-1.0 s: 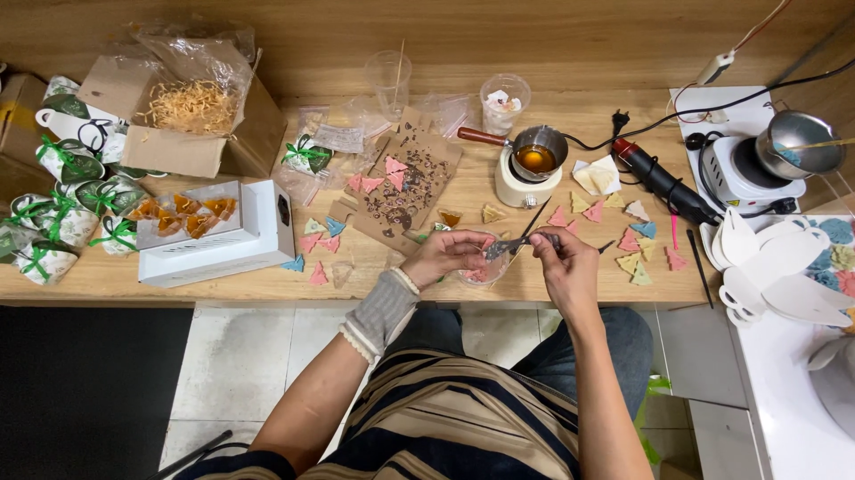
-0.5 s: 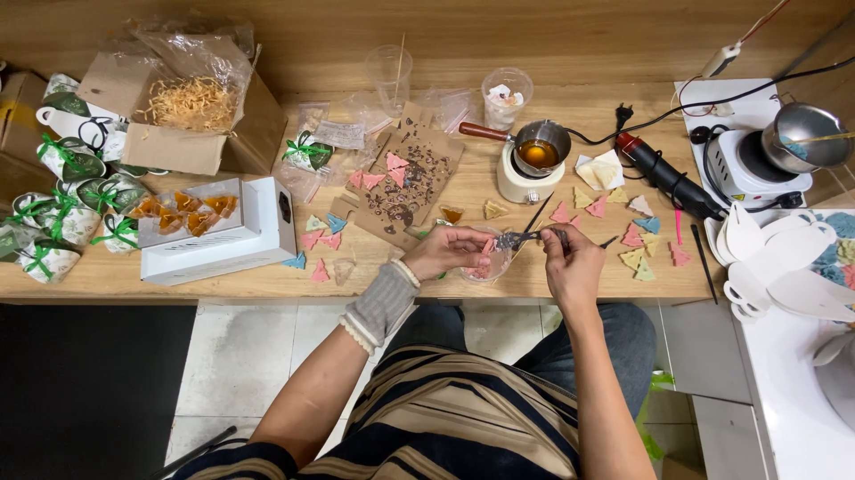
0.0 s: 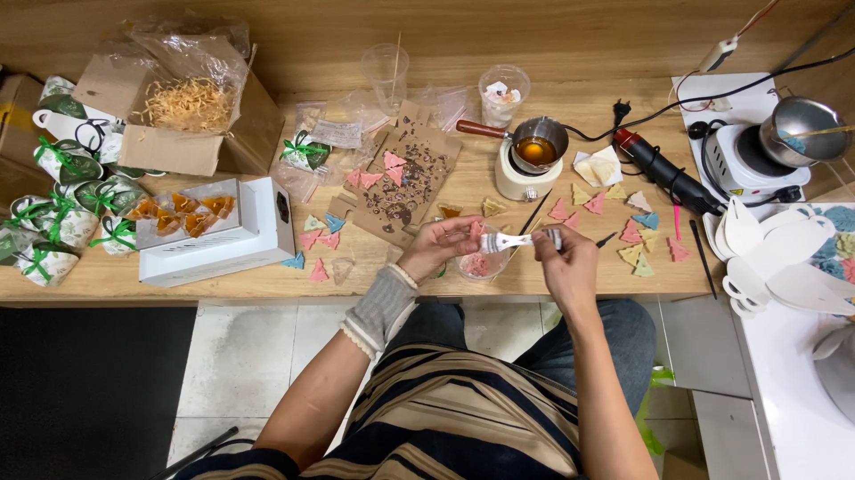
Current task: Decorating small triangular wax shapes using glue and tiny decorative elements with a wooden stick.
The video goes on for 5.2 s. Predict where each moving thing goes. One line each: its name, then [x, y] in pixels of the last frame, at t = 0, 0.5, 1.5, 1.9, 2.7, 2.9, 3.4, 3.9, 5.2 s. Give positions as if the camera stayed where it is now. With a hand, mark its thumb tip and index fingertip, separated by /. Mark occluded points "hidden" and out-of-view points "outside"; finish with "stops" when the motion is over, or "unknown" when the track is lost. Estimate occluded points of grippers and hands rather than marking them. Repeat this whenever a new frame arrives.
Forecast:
small metal fork: [513, 240] [513, 243] [515, 244] [510, 241] [533, 257] [537, 259] [553, 257] [542, 282] hidden
pink wax triangle: [477, 231] [481, 232] [473, 232] [472, 231] [465, 230] [466, 232] [465, 233] [407, 226] [389, 200]
left hand: [474, 249]/[481, 220] [478, 252]/[485, 219] [467, 237]/[480, 223] [471, 236]/[483, 231] [460, 234]/[471, 225] [462, 238]/[471, 230] [463, 238]/[471, 229] [411, 230]/[413, 214] [479, 238]/[496, 222]
right hand: [540, 232]/[537, 241] [535, 234]/[534, 241] [538, 236]/[538, 239] [529, 233]/[531, 235] [551, 246]/[551, 247] [555, 248]/[555, 249] [571, 252]/[568, 252] [556, 294]/[555, 286] [488, 263]/[492, 238]

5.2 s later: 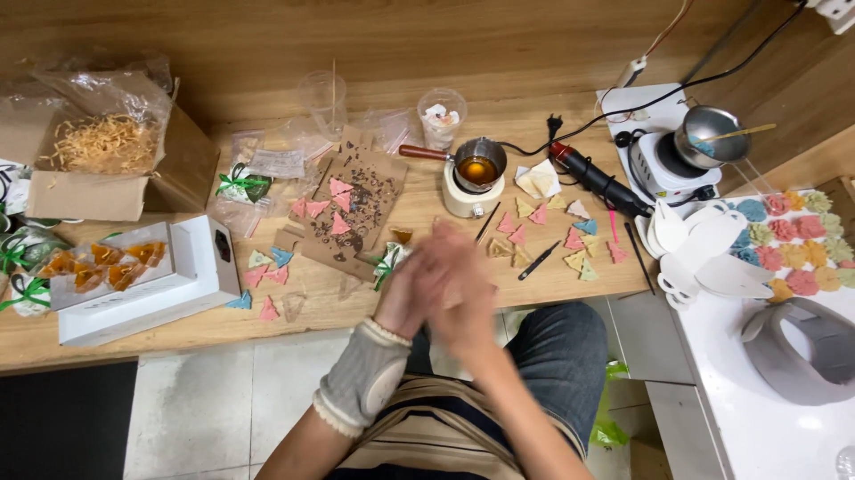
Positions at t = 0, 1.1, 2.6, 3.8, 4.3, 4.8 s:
blue wax triangle: [240, 301] [240, 301] [249, 285] [375, 218] [360, 217] [360, 217]
left hand: [421, 249]/[438, 232] [351, 256]/[412, 236] [267, 285]/[209, 290] [362, 217]/[364, 210] [361, 250]/[400, 229] [485, 316]/[499, 261]
right hand: [428, 274]/[430, 248] [455, 247]/[456, 224] [478, 237]/[482, 227] [463, 255]/[464, 244] [351, 314]/[337, 264] [457, 231]/[412, 229]

